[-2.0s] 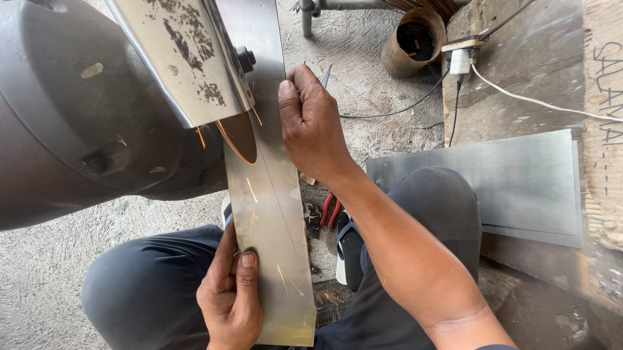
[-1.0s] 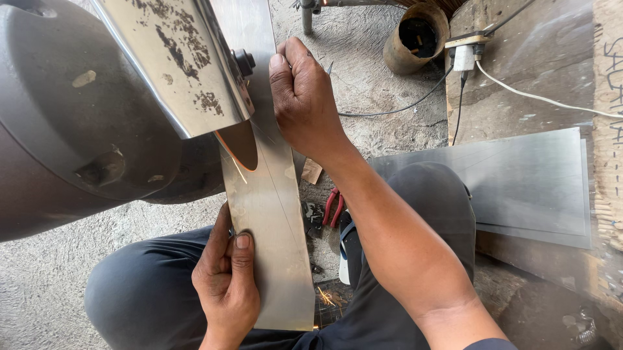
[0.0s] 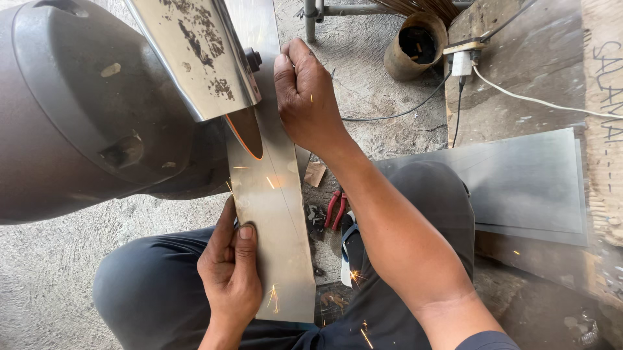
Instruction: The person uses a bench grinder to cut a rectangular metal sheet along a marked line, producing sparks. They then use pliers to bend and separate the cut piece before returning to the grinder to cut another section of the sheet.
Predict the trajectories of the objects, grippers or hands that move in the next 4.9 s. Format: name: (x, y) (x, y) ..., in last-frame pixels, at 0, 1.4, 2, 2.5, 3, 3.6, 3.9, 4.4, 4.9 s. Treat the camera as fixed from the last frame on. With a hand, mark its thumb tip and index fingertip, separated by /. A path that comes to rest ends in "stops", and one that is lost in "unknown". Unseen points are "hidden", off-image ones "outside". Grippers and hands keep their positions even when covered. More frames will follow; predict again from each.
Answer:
long scribed metal strip: (267, 138) (271, 162) (291, 163) (269, 137) (263, 134) (265, 142) (266, 142) (266, 135) (266, 131)
left hand: (249, 228)/(236, 198) (259, 261)/(247, 228) (272, 266)/(280, 251) (255, 233)/(262, 216) (252, 246)/(259, 232) (256, 257)/(262, 243) stops
right hand: (281, 55)/(282, 71) (293, 93)/(295, 106) (314, 91)/(308, 108) (294, 127)/(289, 142) (286, 130)/(287, 138) (285, 141)/(290, 149) (288, 142)/(291, 150) (288, 140)/(291, 150) (287, 136)/(288, 143)

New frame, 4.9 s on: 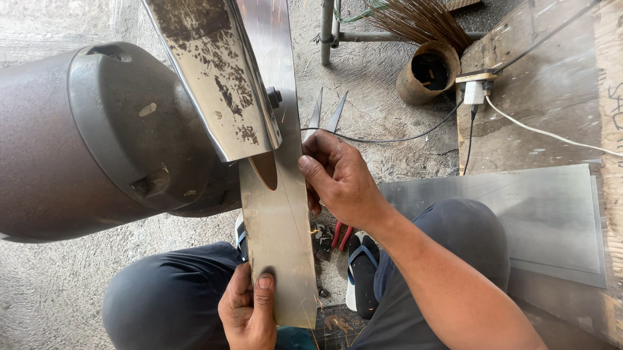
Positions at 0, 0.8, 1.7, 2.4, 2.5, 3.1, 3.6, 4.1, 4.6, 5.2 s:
long scribed metal strip: (280, 154) (281, 149) (283, 140) (281, 129) (282, 128) (280, 123) (279, 119) stops
left hand: (266, 273)/(270, 262) (264, 268)/(270, 261) (258, 259)/(265, 253) (252, 240)/(261, 233) (251, 239)/(261, 231) (248, 227)/(258, 220) (244, 218)/(255, 213) (241, 206)/(254, 201) (238, 199)/(252, 193) (241, 211)/(256, 208)
right hand: (300, 161)/(301, 167) (298, 154)/(297, 160) (294, 137)/(293, 143) (289, 121)/(289, 127) (289, 118)/(290, 126) (285, 106)/(286, 115) (282, 95)/(284, 105) (281, 86)/(282, 95) (277, 78)/(280, 87) (282, 90)/(286, 99)

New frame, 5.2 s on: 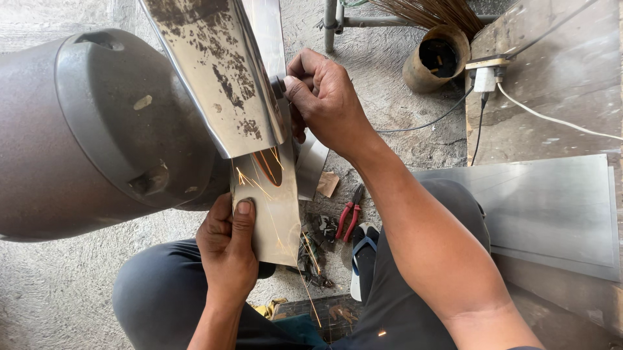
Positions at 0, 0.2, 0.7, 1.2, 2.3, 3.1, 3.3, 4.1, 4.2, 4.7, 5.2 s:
long scribed metal strip: (282, 109) (283, 109) (284, 115) (284, 126) (285, 111) (285, 112) (284, 110) (274, 77) (273, 75) (269, 71) (266, 70)
left hand: (245, 205)/(259, 201) (247, 210)/(259, 205) (253, 227)/(263, 219) (258, 247)/(268, 237) (254, 246)/(270, 239) (256, 248)/(275, 241) (256, 249)/(275, 241) (250, 237)/(270, 229) (249, 234)/(267, 224) (248, 222)/(263, 212) (244, 211)/(261, 200)
right hand: (285, 80)/(289, 89) (285, 85)/(290, 95) (292, 106)/(293, 114) (295, 127)/(293, 131) (290, 84)/(292, 92) (282, 78)/(286, 88) (281, 77)/(285, 88) (279, 71)/(283, 76) (280, 68)/(283, 72) (276, 58)/(277, 61) (271, 48)/(273, 51)

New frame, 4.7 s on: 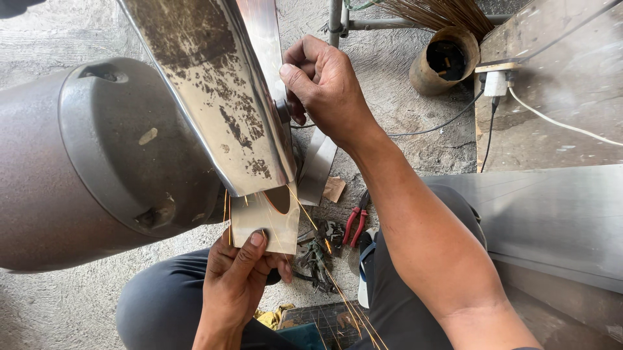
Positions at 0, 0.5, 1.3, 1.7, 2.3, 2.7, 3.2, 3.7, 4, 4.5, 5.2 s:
long scribed metal strip: (274, 83) (272, 82) (271, 82) (271, 80) (269, 78) (268, 78) (270, 81) (271, 82) (278, 72) (334, 157) (347, 236)
left hand: (255, 235)/(270, 225) (251, 225)/(268, 213) (247, 210)/(260, 195) (245, 207)/(258, 191) (242, 205)/(260, 202) (239, 200)/(261, 206) (237, 198)/(250, 192) (237, 199)/(249, 191) (248, 194)/(269, 196) (321, 251)/(316, 234) (330, 239)/(331, 236)
right hand: (282, 69)/(283, 72) (277, 59)/(279, 62) (274, 45)/(276, 50) (273, 40)/(275, 46) (272, 37)/(273, 41) (272, 34)/(272, 39) (272, 32)/(270, 37) (271, 32)/(271, 38) (277, 42)/(275, 50) (354, 118)/(361, 134) (368, 199)/(378, 212)

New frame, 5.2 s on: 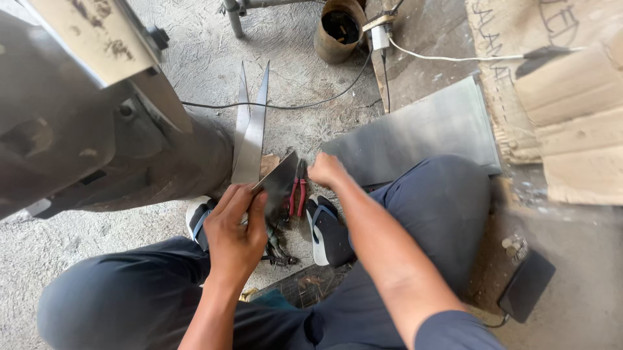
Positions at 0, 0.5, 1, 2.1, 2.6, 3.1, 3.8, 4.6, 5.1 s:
long scribed metal strip: (276, 185) (250, 197) (269, 192) (271, 187) (277, 192) (315, 142) (322, 155) stops
red-handled pliers: (298, 189) (299, 179) (292, 173) (331, 183) (326, 198) (362, 162) stops
left hand: (261, 191)/(261, 188) (233, 206)/(230, 204) (248, 202)/(244, 199) (240, 147)/(248, 145) (244, 138)/(255, 138) (261, 219)/(242, 206) (256, 218)/(248, 204) (255, 218)/(255, 211) (253, 219)/(256, 210)
right hand: (300, 163)/(313, 174) (285, 183)/(311, 174) (276, 168)/(281, 178) (346, 203)/(347, 189) (343, 209)/(346, 195) (376, 175)/(382, 163) stops

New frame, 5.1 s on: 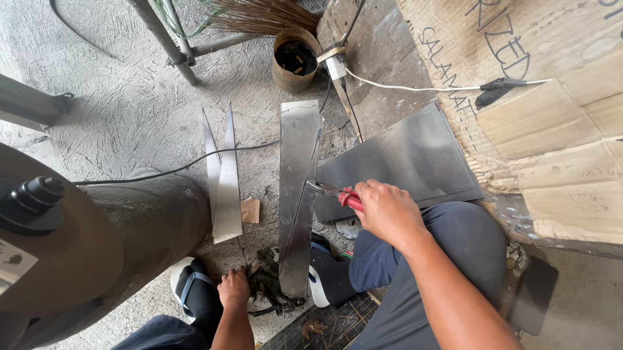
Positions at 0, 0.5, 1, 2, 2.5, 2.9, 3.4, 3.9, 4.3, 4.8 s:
long scribed metal strip: (297, 194) (301, 191) (299, 199) (318, 169) (324, 157) (320, 162) (306, 182) (293, 217) (293, 219) (290, 228)
red-handled pliers: (345, 196) (348, 193) (350, 200) (363, 193) (366, 185) (364, 187) (358, 201) (346, 217) (347, 219) (345, 223)
rusty metal pliers: hidden (265, 261) (240, 206) (249, 244) (252, 260) stops
dark locking pliers with green wrap: (274, 297) (274, 297) (274, 297) (274, 297) (257, 294) (277, 297) (238, 242) (239, 224) (238, 224) (244, 228)
left hand: (243, 270)/(244, 259) (276, 273)/(262, 282) (246, 250)/(248, 213) (257, 248)/(253, 217) (284, 309)/(289, 293) (287, 309)/(293, 297) (244, 247)/(241, 242) (252, 234)/(254, 209) (253, 235)/(255, 213) (260, 238)/(261, 214)
right hand: (359, 211)/(364, 198) (361, 206)/(370, 188) (365, 211)/(366, 194) (377, 207)/(382, 191) (376, 199)/(382, 180) (376, 200)/(379, 182) (376, 210)/(372, 192) (365, 226)/(356, 206) (365, 228)/(355, 209) (366, 231)/(351, 215)

